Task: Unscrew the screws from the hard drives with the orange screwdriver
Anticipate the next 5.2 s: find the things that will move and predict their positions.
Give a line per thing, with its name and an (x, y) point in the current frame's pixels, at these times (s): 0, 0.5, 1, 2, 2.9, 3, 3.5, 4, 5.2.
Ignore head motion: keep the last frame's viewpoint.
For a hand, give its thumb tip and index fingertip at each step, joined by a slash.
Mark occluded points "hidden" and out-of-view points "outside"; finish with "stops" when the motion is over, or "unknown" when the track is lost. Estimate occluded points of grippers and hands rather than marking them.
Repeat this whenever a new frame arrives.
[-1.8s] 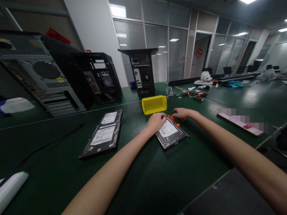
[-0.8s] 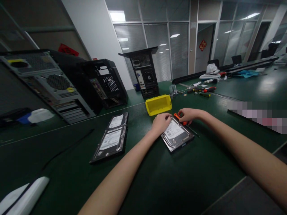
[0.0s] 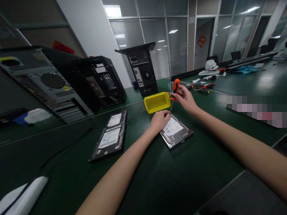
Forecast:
orange and black screwdriver: (174, 94) (172, 96) (172, 95) (173, 95) (168, 96) (168, 97) (168, 97) (173, 95) (170, 94)
silver hard drive with white label: (175, 131) (175, 131) (175, 131) (175, 131) (175, 131) (175, 131) (175, 131) (175, 129) (174, 123)
left hand: (169, 115)/(172, 113) (170, 115)/(172, 114) (170, 115)/(172, 114) (170, 115)/(172, 114) (169, 116)/(172, 115) (170, 116)/(172, 115) (169, 113)/(169, 111) (184, 149)/(157, 117) (187, 134)/(165, 117)
right hand: (173, 94)/(175, 88) (171, 96)/(171, 88) (171, 96)/(172, 87) (169, 97)/(170, 93) (163, 84)/(165, 86) (163, 86)/(165, 87) (160, 89)/(163, 89) (165, 88)/(165, 88) (161, 88)/(164, 87)

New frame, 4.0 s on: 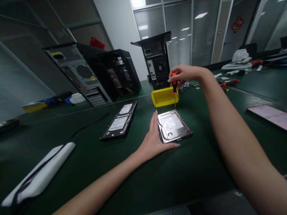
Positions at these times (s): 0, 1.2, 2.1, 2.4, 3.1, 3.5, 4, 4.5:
silver hard drive with white label: (174, 125) (176, 119) stops
left hand: (178, 147)/(157, 111) (185, 133)/(167, 112) (162, 113)/(161, 116) (157, 108)/(156, 110) (158, 109)/(157, 104) (158, 109)/(156, 104) (157, 109)/(155, 108) (152, 106)/(150, 101)

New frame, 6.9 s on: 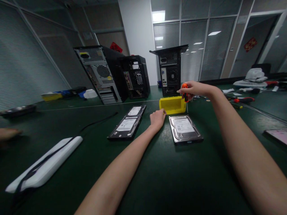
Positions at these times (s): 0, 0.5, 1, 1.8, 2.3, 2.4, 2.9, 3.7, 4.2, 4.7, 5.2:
orange and black screwdriver: (186, 98) (187, 98) (192, 97) (173, 101) (174, 101) (174, 99) (172, 103) (171, 107) stops
left hand: (166, 114)/(165, 114) (169, 118)/(168, 120) (170, 119)/(169, 120) (173, 123)/(173, 121) (172, 123)/(172, 121) (172, 123)/(172, 121) (174, 125)/(174, 123) (175, 128)/(175, 127) (175, 127)/(174, 127) (171, 130)/(172, 125) (168, 136)/(167, 133)
right hand: (178, 94)/(183, 93) (180, 92)/(183, 92) (187, 90)/(188, 92) (166, 93)/(165, 95) (168, 91)/(167, 92) (168, 89)/(167, 90) (165, 94)/(165, 96) (161, 100)/(162, 102) (162, 99)/(161, 97) (165, 95)/(163, 99) (165, 102)/(162, 98)

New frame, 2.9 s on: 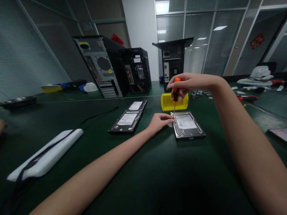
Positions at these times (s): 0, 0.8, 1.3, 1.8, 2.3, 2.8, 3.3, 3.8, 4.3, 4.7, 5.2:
orange and black screwdriver: (175, 98) (173, 102) (173, 101) (174, 101) (173, 101) (177, 99) (179, 89) (177, 91) (179, 90) (178, 90) (176, 94)
left hand: (175, 121)/(176, 119) (176, 124)/(176, 123) (176, 123)/(175, 123) (172, 126)/(173, 121) (169, 131)/(168, 129) (169, 130)/(171, 131) (171, 117)/(172, 117) (172, 119)/(172, 118) (171, 118)/(173, 118) (171, 117)/(173, 118) (173, 120)/(174, 120)
right hand: (168, 88)/(168, 90) (164, 93)/(165, 97) (165, 93)/(164, 91) (168, 89)/(166, 93) (168, 96)/(164, 92) (172, 95)/(169, 90) (176, 78)/(172, 75) (172, 82)/(169, 78) (174, 80)/(171, 77) (174, 80)/(171, 77) (171, 85)/(168, 80)

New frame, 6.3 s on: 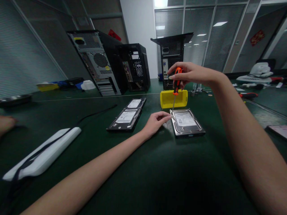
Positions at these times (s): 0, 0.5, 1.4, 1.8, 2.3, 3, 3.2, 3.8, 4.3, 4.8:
orange and black screwdriver: (176, 90) (176, 90) (177, 89) (176, 90) (173, 95) (172, 98) (172, 99) (172, 95) (175, 94) (176, 94)
right hand: (171, 80)/(168, 76) (170, 79)/(168, 76) (171, 78)/(170, 75) (171, 78)/(169, 76) (167, 86)/(165, 83) (165, 91)/(163, 86) (166, 93)/(163, 89) (165, 87)/(165, 83) (168, 87)/(167, 83) (168, 88)/(168, 83)

